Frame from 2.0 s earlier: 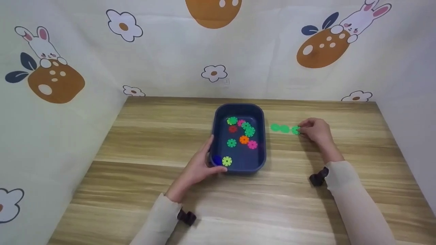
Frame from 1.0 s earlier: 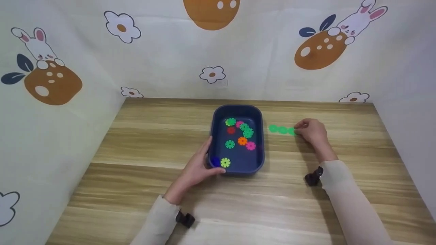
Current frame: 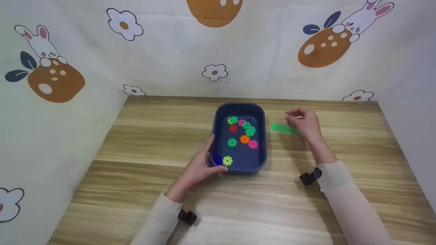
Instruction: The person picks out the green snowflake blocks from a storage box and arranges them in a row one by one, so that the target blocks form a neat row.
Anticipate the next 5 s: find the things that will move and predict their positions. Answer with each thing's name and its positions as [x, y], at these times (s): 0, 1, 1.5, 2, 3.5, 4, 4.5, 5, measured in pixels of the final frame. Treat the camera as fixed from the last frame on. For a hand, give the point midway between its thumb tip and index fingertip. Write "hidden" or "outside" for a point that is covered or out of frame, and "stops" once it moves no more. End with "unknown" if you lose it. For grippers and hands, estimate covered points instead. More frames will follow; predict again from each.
green snowflake block: [232, 142] [232, 142] [230, 145] [231, 150] [231, 136] [244, 127] [261, 117] [279, 114]
right hand: [284, 117] [234, 131] [227, 145] [228, 151] [229, 135] [242, 125] [261, 116] [279, 113]

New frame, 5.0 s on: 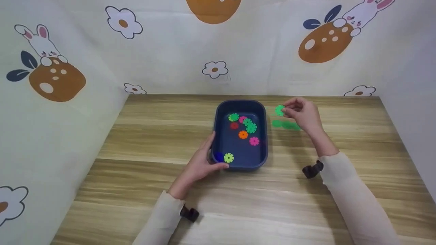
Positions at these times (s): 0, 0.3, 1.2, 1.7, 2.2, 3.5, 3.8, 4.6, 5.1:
green snowflake block: [280, 110] [291, 110] [307, 121] [308, 124] stops
right hand: [280, 109] [291, 109] [309, 120] [309, 124] [307, 128] [307, 119] [300, 116] [271, 112] [255, 112]

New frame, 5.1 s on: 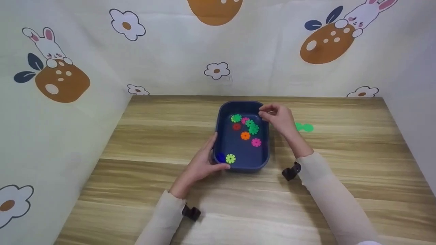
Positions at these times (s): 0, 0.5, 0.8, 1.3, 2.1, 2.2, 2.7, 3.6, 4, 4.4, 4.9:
green snowflake block: [236, 118] [236, 118] [236, 118] [233, 122] [233, 139] [233, 138] [233, 139] [242, 119] [270, 108] [304, 109] [321, 125]
red snowflake block: [236, 127] [236, 127] [236, 127] [234, 129] [235, 144] stops
right hand: [257, 113] [241, 116] [237, 118] [233, 125] [230, 139] [230, 139] [230, 137] [242, 118] [270, 107] [304, 108] [321, 124]

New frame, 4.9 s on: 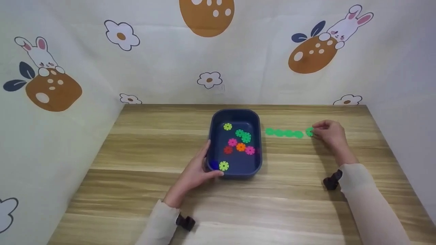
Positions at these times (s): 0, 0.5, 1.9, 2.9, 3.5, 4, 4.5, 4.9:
green snowflake block: [240, 133] [240, 133] [240, 133] [240, 133] [235, 140] [231, 145] [228, 147] [227, 144]
right hand: [310, 130] [311, 135] [289, 116] [248, 121] [230, 131] [227, 147] [226, 146] [225, 142]

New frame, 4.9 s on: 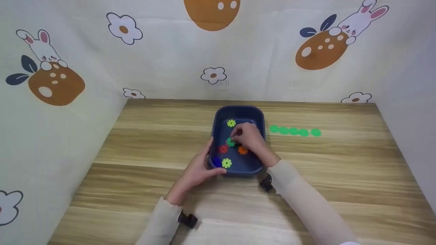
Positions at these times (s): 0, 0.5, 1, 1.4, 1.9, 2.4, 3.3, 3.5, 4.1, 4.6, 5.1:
green snowflake block: [230, 142] [229, 137] [238, 126] [258, 117] [291, 111] [316, 117] [328, 127] [328, 128] [327, 132] stops
right hand: [229, 139] [227, 135] [238, 124] [259, 115] [292, 111] [318, 116] [330, 127] [330, 128] [328, 132] stops

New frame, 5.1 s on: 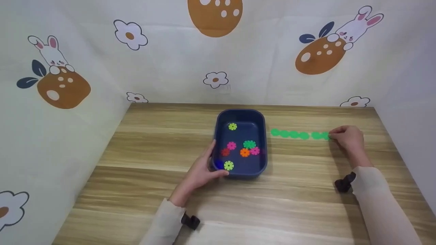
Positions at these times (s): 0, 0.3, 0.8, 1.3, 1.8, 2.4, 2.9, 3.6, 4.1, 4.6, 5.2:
green snowflake block: [249, 144] [249, 144] [249, 144] [249, 144] [249, 144] [249, 144] [249, 144] [249, 144] [242, 150] [236, 155] [235, 163]
orange snowflake block: [245, 152] [245, 152] [245, 152] [245, 152] [245, 152] [245, 152] [245, 152] [245, 152] [245, 152] [233, 158] [229, 160]
right hand: [328, 137] [328, 133] [323, 128] [308, 125] [290, 124] [274, 126] [264, 129] [244, 132] [233, 145] [232, 157] [230, 161]

